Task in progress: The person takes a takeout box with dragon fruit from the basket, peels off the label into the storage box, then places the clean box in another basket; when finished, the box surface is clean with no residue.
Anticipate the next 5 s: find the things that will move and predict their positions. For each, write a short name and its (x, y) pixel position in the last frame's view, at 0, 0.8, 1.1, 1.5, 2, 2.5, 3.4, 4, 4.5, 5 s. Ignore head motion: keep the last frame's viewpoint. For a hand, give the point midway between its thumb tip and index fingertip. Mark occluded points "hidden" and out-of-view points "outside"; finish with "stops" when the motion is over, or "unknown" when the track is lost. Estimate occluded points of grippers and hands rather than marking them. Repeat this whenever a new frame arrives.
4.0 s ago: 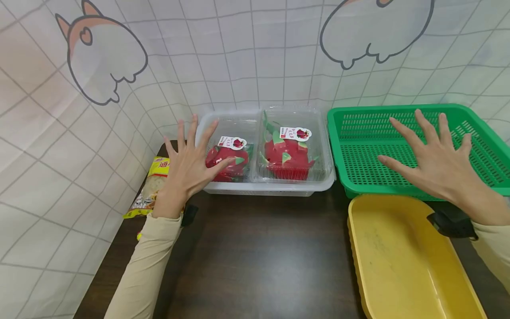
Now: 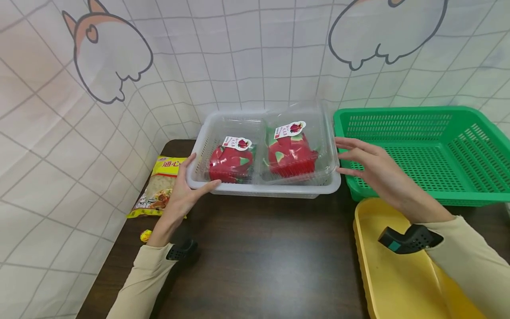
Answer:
clear plastic box with dragon fruit: (296, 146) (294, 144) (293, 143) (293, 143) (297, 142) (307, 144) (302, 214) (303, 235) (297, 247) (289, 252)
white dragon fruit label sticker: (290, 129) (288, 128) (288, 127) (288, 127) (293, 123) (302, 121) (301, 192) (299, 220) (293, 234) (283, 239)
left hand: (206, 167) (207, 167) (207, 167) (207, 168) (207, 167) (207, 167) (196, 171) (236, 185) (244, 195) (235, 203)
right hand: (330, 146) (318, 137) (312, 138) (313, 136) (324, 132) (348, 132) (357, 175) (350, 193) (341, 200) (340, 196)

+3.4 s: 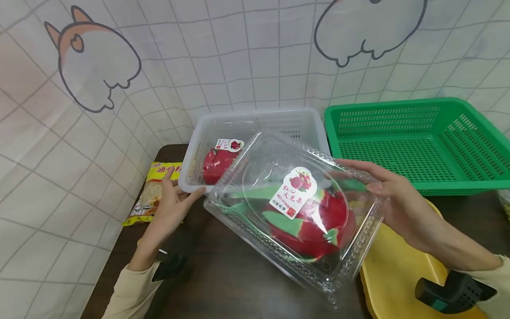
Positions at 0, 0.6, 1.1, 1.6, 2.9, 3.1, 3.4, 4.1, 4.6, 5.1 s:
clear plastic box with dragon fruit: (296, 213) (297, 233) (292, 245) (285, 250) (283, 251) (284, 250) (284, 247) (284, 237) stops
white dragon fruit label sticker: (294, 191) (293, 218) (288, 233) (279, 238) (280, 236) (282, 234) (281, 231) (281, 224) (280, 221) (281, 220)
left hand: (189, 175) (229, 187) (238, 197) (228, 205) (235, 216) (237, 214) (237, 211) stops
right hand: (349, 171) (343, 189) (334, 197) (332, 193) (325, 219) (324, 217) (325, 214) (321, 205) (320, 201) (320, 200)

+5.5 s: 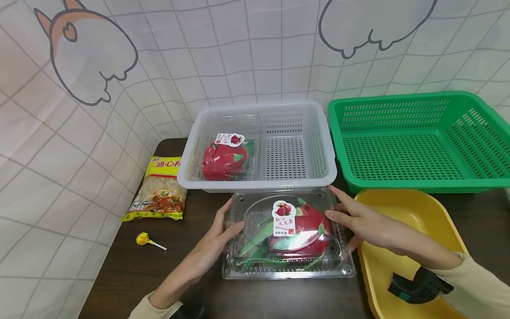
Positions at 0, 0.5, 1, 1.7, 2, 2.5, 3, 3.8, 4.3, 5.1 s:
white dragon fruit label sticker: (284, 218) (283, 219) (283, 219) (283, 219) (283, 219) (283, 219) (283, 220) (282, 225) (282, 228) (389, 222)
left hand: (238, 206) (238, 209) (233, 210) (264, 226) stops
right hand: (324, 197) (328, 194) (328, 206) (294, 209) (279, 211) (274, 211) (273, 206) (275, 221) (285, 237) (396, 212)

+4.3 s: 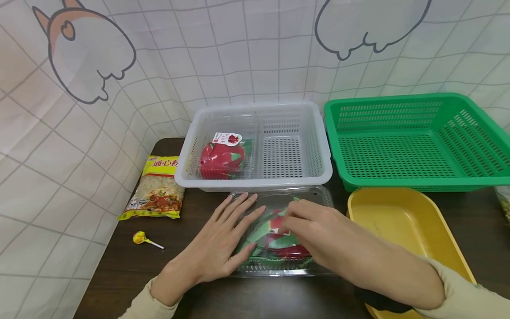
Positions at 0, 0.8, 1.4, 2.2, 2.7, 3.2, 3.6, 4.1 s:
white dragon fruit label sticker: (278, 226) (382, 219) (385, 259) (372, 257) (369, 253) stops
right hand: (281, 235) (389, 210) (375, 246) (359, 241) (357, 236) (356, 231) (357, 236) (362, 250)

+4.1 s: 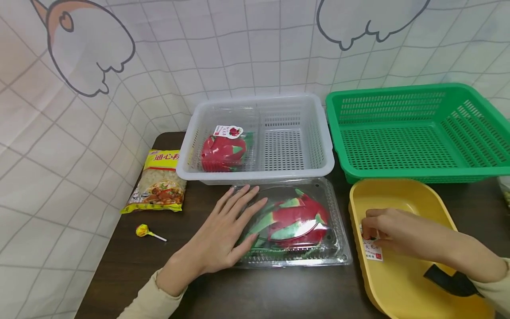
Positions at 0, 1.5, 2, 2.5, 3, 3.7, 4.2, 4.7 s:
clear plastic box with dragon fruit: (285, 222) (285, 222) (285, 222) (285, 222) (282, 223) (281, 236) (284, 238) (292, 237)
left hand: (261, 215) (258, 216) (231, 209) (233, 204) (234, 201) (230, 204) (227, 209) (231, 200)
right hand: (364, 242) (313, 208) (313, 209) (321, 203) (316, 204) (329, 223) (333, 213) (329, 183)

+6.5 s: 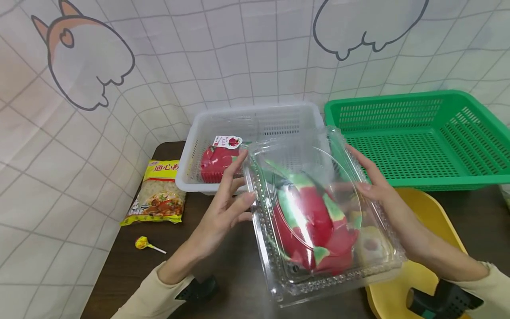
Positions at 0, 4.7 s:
left hand: (249, 170) (355, 161)

